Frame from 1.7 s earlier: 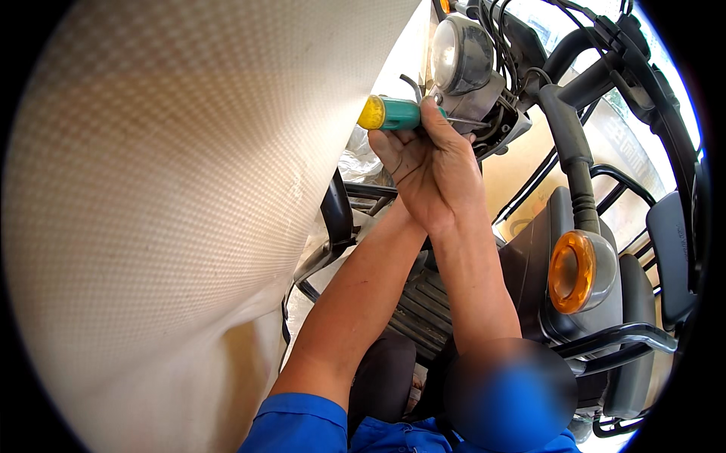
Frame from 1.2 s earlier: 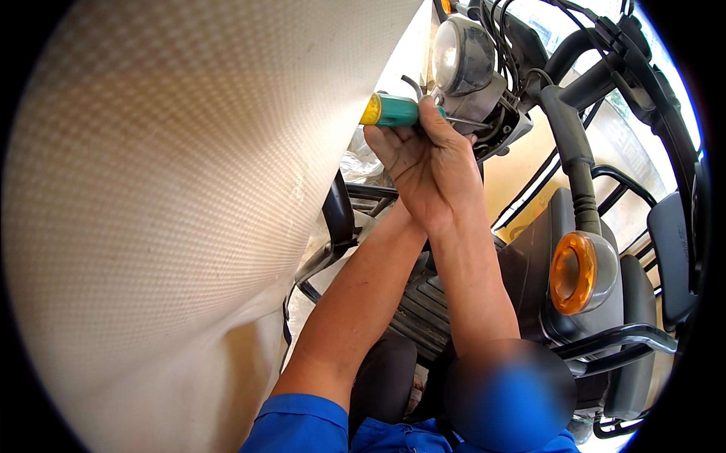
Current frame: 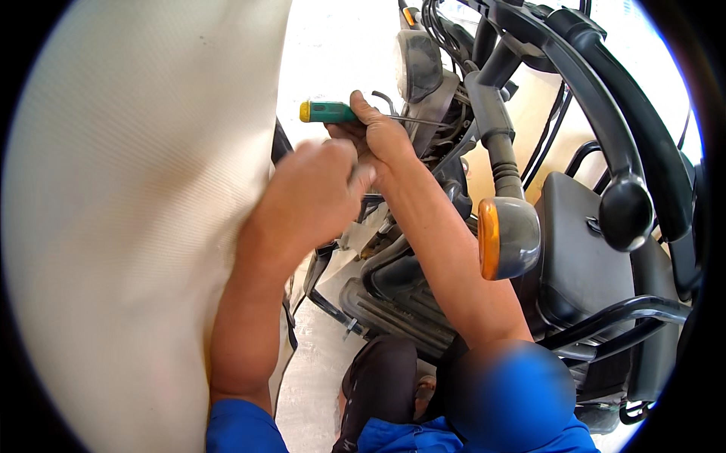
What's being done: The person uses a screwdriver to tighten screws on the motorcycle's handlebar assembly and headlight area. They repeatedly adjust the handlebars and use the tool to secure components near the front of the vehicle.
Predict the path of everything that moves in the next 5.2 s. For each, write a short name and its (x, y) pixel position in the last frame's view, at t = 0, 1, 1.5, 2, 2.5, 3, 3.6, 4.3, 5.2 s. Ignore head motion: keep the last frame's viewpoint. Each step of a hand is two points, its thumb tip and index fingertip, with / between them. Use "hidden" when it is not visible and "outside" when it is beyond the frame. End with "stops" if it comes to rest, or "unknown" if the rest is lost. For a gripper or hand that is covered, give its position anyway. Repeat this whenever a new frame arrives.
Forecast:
green and yellow screwdriver: (349, 113) (377, 112) (376, 114) (374, 117) (377, 121) (376, 116) (369, 110) (371, 97) (387, 103)
left hand: (362, 173)/(342, 174) (343, 122)/(342, 99) (344, 123)/(344, 99) (346, 128)/(346, 103) (350, 131)/(345, 108) (348, 124)/(349, 98) (345, 113)/(349, 91) (344, 99)/(339, 85) (366, 96)/(362, 82)
right hand: (356, 94)/(343, 108) (408, 105)/(390, 108) (408, 109)/(389, 112) (406, 109)/(389, 114) (410, 110)/(389, 116) (408, 107)/(391, 111) (353, 190)/(370, 189) (339, 199)/(365, 197) (341, 204)/(367, 201)

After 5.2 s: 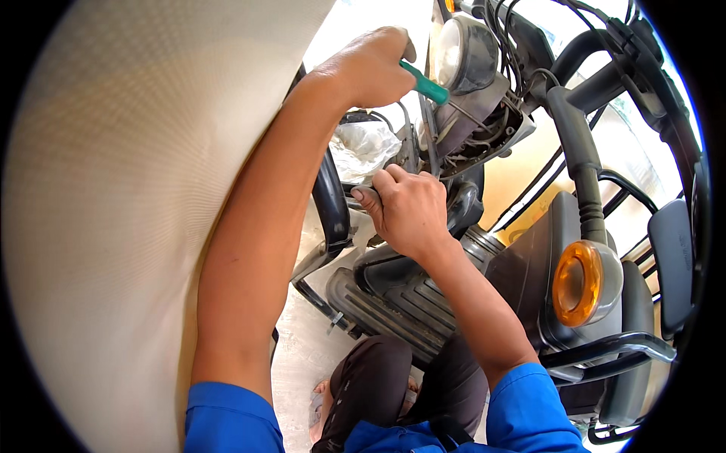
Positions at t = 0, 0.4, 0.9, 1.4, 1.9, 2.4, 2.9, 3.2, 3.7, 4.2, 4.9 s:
green and yellow screwdriver: (429, 88) (428, 86) (420, 93) (423, 90) (423, 89) (419, 84) (414, 79) (416, 81) (416, 77) (417, 77) (422, 71)
left hand: (408, 76)/(404, 59) (411, 83)/(400, 71) (405, 93)/(399, 71) (407, 92)/(400, 68) (406, 93)/(405, 67) (390, 79)/(389, 55) (385, 64)/(373, 53) (392, 63)/(377, 55) (392, 54)/(384, 52) (395, 43)/(386, 40) (399, 51)/(382, 39)

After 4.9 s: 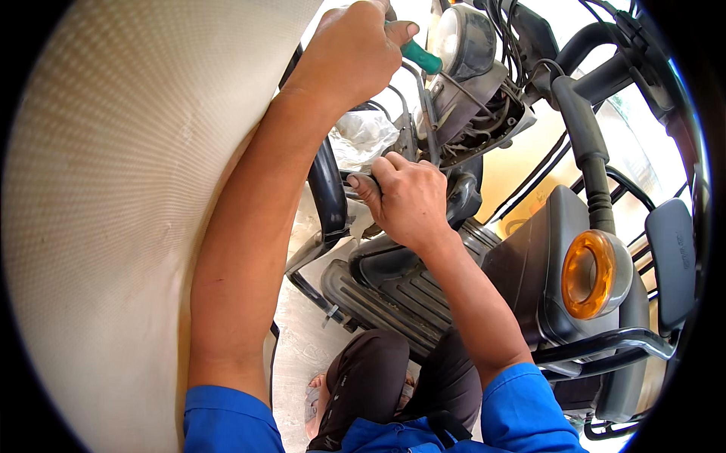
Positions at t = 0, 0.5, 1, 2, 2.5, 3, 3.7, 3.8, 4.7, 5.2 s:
left hand: (399, 37)/(381, 25) (393, 21)/(378, 10) (400, 21)/(385, 11) (398, 35)/(388, 25) (412, 27)/(391, 14) (411, 32)/(388, 16) (419, 24)/(389, 9) (416, 27)/(388, 16) outside (414, 1)/(376, 1)

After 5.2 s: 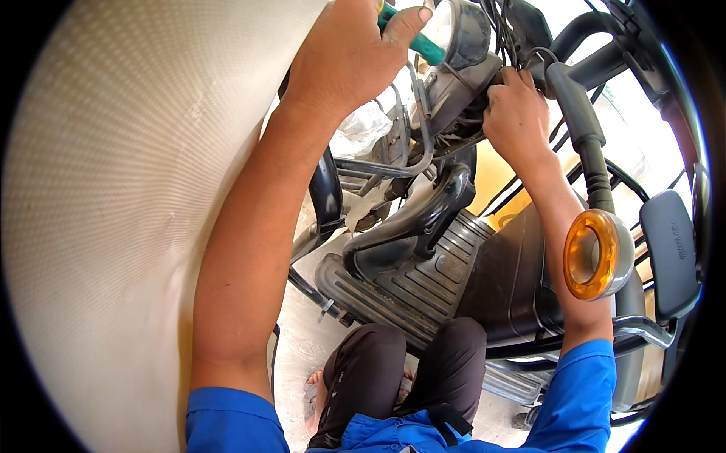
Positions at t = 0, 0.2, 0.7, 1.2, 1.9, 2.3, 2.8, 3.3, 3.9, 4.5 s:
green and yellow screwdriver: (424, 46) (426, 47) (426, 47) (430, 54) (435, 52) (430, 45) (426, 48) (426, 41) (417, 35) (414, 58)
left hand: outside outside outside outside/(373, 11) (429, 12)/(395, 10) (430, 15)/(392, 9) (430, 18)/(392, 6) (431, 8)/(379, 15) outside outside
right hand: (499, 107)/(496, 106) (499, 108)/(495, 106) (493, 107)/(496, 105) (492, 108)/(494, 105) (498, 113)/(499, 110) (492, 106)/(493, 102) (492, 107)/(492, 103) (487, 107)/(495, 105) (492, 98)/(498, 94) (427, 257)/(434, 260)

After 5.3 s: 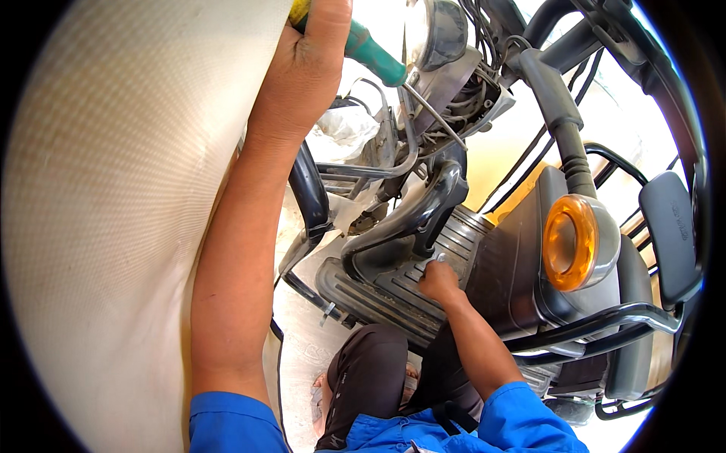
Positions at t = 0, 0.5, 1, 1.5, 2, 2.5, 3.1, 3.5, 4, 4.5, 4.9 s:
green and yellow screwdriver: (378, 60) (383, 73) (380, 104) (423, 199) (422, 219) (429, 218) (434, 215) (436, 212) (438, 213) (441, 216) (437, 211)
black handlebar assembly with headlight: (520, 39) (520, 39) (520, 39) (520, 39) (513, 23) (511, 24) (488, 17) (524, 28) (570, 49) (529, 36) (536, 29)
left hand: outside/(318, 2) (356, 2)/(339, 25) (379, 28)/(352, 54) (417, 113)/(394, 114) (410, 32)/(391, 23) (412, 14)/(409, 14) (402, 18)/(408, 23) (412, 36)/(407, 22) (446, 50)/(441, 33) (434, 38)/(428, 26) (418, 35)/(412, 24)
right hand: (424, 278)/(427, 277) (414, 258)/(418, 260) (423, 240)/(430, 193) (421, 251)/(416, 259) (428, 259)/(422, 272) (431, 259)/(428, 275) (432, 258)/(430, 272) stops

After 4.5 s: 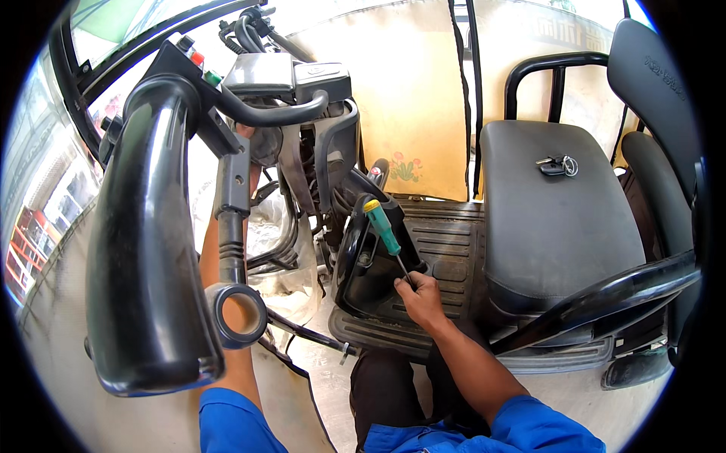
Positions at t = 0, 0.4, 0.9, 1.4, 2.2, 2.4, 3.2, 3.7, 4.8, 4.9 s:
black handlebar assembly with headlight: (247, 95) (233, 93) (240, 91) (241, 91) (246, 92) (233, 89) (239, 87) (240, 89) stops
left hand: (256, 121)/(254, 110) (240, 133)/(239, 123) (233, 147)/(227, 132) (238, 156)/(228, 141) (237, 128)/(237, 118) (221, 126)/(226, 115) (227, 156)/(229, 140) (236, 157)/(238, 142) (242, 141)/(243, 131) (245, 141)/(240, 133)

